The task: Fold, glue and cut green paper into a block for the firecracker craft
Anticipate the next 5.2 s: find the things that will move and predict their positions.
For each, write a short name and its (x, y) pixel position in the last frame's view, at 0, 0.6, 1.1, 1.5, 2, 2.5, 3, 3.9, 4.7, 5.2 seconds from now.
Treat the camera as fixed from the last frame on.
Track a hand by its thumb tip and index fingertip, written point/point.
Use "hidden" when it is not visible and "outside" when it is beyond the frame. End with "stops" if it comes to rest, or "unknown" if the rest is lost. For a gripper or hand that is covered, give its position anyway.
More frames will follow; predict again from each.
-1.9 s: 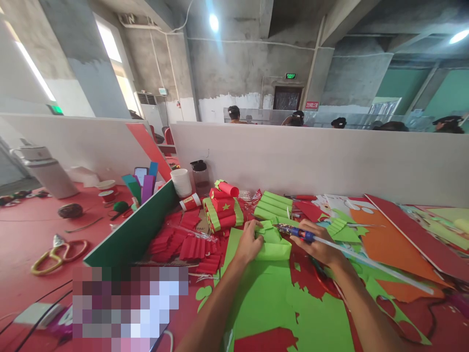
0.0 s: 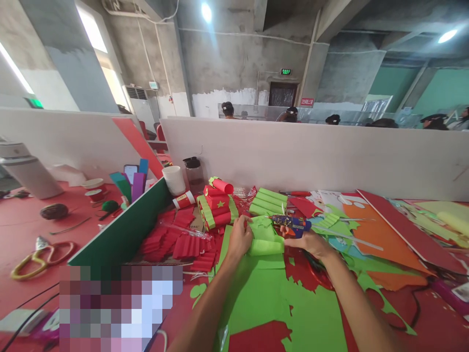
blue hot glue gun: (296, 226) (298, 225) (298, 218) (304, 219) (305, 217) (307, 214) (295, 224) (276, 233) (282, 231) (285, 231)
folded green paper block: (265, 240) (269, 244) (267, 250) (268, 251) (267, 251) (268, 249) (270, 248) (269, 252) stops
left hand: (249, 229)/(252, 223) (246, 215)/(252, 219) (259, 227)/(257, 230) (258, 238)/(253, 232) (257, 247)/(249, 231) unknown
right hand: (285, 243)/(283, 234) (286, 238)/(283, 236) (287, 229)/(285, 224) (293, 232)/(292, 227) (293, 228)/(290, 223) (298, 218)/(294, 225) (285, 228)/(284, 237) (267, 235)/(277, 241) (274, 233)/(283, 240) (276, 232)/(285, 237)

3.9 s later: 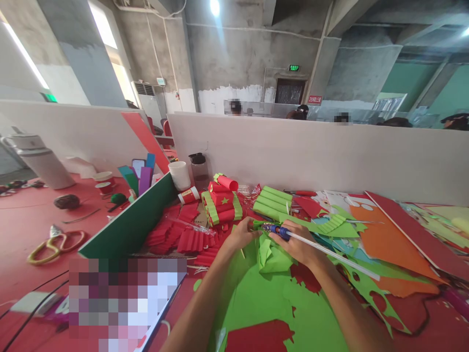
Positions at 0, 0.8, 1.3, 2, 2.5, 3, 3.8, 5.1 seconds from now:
blue hot glue gun: (280, 232) (287, 230) (289, 230) (286, 230) (287, 230) (289, 230) (309, 225) (301, 230)
left hand: (262, 232)/(258, 226) (263, 233)/(257, 228) (262, 234)/(257, 229) (266, 232)/(261, 231) (266, 237)/(260, 230) (265, 238)/(260, 230) (264, 233)/(260, 230) (270, 230)/(270, 230)
right hand: (271, 233)/(280, 240) (278, 232)/(287, 239) (281, 231)/(289, 236) (278, 233)/(289, 237) (278, 232)/(290, 237) (281, 233)/(293, 239) (301, 229)/(308, 235) (292, 234)/(302, 239)

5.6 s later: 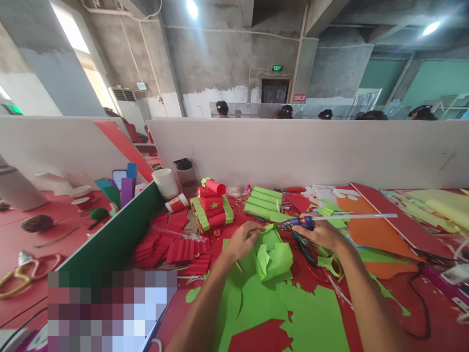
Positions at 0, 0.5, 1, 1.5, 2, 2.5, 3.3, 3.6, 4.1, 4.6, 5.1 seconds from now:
blue hot glue gun: (301, 224) (305, 225) (311, 224) (309, 214) (289, 217) (283, 220) (284, 219) (292, 212) (298, 208) (298, 212) (296, 211)
folded green paper block: (273, 254) (273, 255) (273, 255) (272, 255) (273, 256) (273, 260) (272, 255) (268, 246) (260, 212) (260, 219) (263, 220)
left hand: (259, 231)/(266, 232) (253, 219)/(255, 221) (248, 221)/(252, 223) (259, 240)/(258, 225) (260, 246)/(264, 237) (261, 241)/(262, 238) unknown
right hand: (295, 228)/(301, 233) (298, 230)/(302, 236) (304, 241)/(299, 237) (297, 222)/(299, 227) (278, 226)/(273, 225) (273, 228)/(273, 232) (275, 228)/(274, 230) (282, 216)/(279, 215) (288, 212)/(283, 206) (282, 225)/(280, 211) (283, 217)/(284, 215)

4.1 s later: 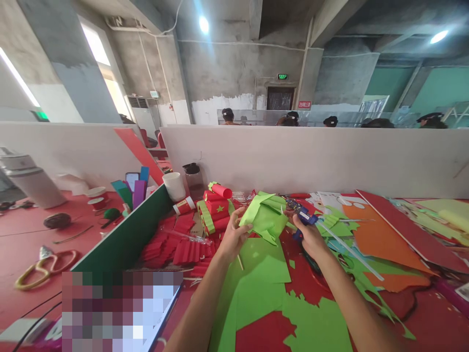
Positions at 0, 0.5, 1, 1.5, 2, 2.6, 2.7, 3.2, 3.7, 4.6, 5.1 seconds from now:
blue hot glue gun: (303, 214) (302, 218) (300, 217) (304, 214) (300, 216) (299, 216) (299, 216) (298, 219) (292, 228) (270, 248) (273, 250)
folded green paper block: (265, 217) (265, 224) (268, 224) (271, 225) (268, 222) (269, 222) (269, 222) (267, 225) (264, 237) stops
left hand: (253, 227)/(246, 210) (258, 235)/(255, 215) (248, 233)/(255, 209) (253, 219)/(260, 219) (246, 216)/(251, 218) (251, 219)/(255, 212) (249, 218)/(255, 212) (258, 230)/(255, 213) (249, 250)/(254, 234) (242, 254)/(255, 234) (242, 254)/(254, 232)
right hand: (293, 217)/(287, 212) (286, 230)/(284, 216) (287, 223)/(288, 220) (293, 216)/(291, 213) (289, 225)/(287, 218) (288, 224)/(289, 219) (288, 224)/(288, 218) (286, 227)/(286, 222) (283, 238)/(282, 234) (262, 252)/(275, 254) (265, 257)/(278, 259)

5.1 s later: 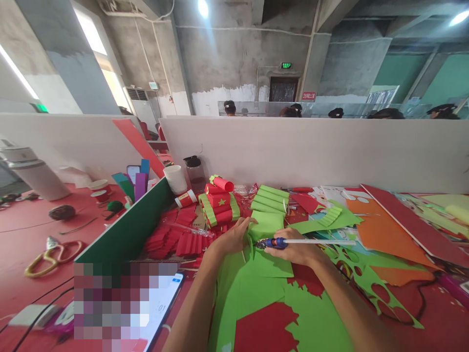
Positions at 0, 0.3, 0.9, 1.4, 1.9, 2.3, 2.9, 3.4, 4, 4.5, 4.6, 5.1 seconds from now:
blue hot glue gun: (275, 243) (272, 240) (272, 241) (276, 244) (278, 241) (282, 239) (284, 238) (290, 237) (314, 218) (325, 207) (326, 207) (324, 218)
left hand: (243, 246)/(256, 225) (243, 246)/(256, 227) (245, 247)/(256, 227) (245, 249)/(256, 226) (249, 250)/(256, 227) (256, 248)/(259, 228) (262, 242)/(259, 226) (261, 243)/(259, 226) (258, 240)/(260, 225) (257, 237)/(259, 224) (257, 237)/(259, 224) (250, 234)/(258, 223)
right hand: (267, 250)/(280, 252) (265, 245)/(277, 247) (263, 247)/(276, 250) (269, 254)/(284, 257) (270, 250)/(282, 249) (277, 247)/(288, 247) (277, 245)/(287, 245) (283, 245)/(292, 245) (309, 226)/(305, 233) (320, 219)/(323, 220) (323, 220)/(327, 221) (323, 226)/(329, 225)

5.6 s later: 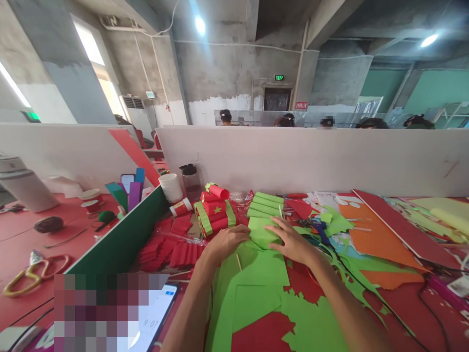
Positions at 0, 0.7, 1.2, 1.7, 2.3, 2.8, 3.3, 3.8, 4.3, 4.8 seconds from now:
folded green paper block: (264, 233) (263, 233) (263, 232) (264, 234) (263, 226) (265, 226) (264, 241) stops
left hand: (244, 240)/(250, 244) (243, 239)/(249, 240) (244, 236)/(248, 236) (257, 248)/(257, 227) (257, 240)/(251, 217) (254, 228)/(247, 214) (256, 234)/(260, 222) (262, 245)/(267, 235) (263, 247)/(268, 234) (259, 243)/(266, 233)
right hand: (270, 246)/(265, 228) (269, 242)/(264, 235) (269, 243)/(264, 235) (282, 247)/(264, 232) (275, 241)/(273, 215) (280, 222)/(281, 209) (273, 234)/(271, 223) (275, 245)/(266, 230) (275, 243)/(276, 215) (277, 241)/(274, 219)

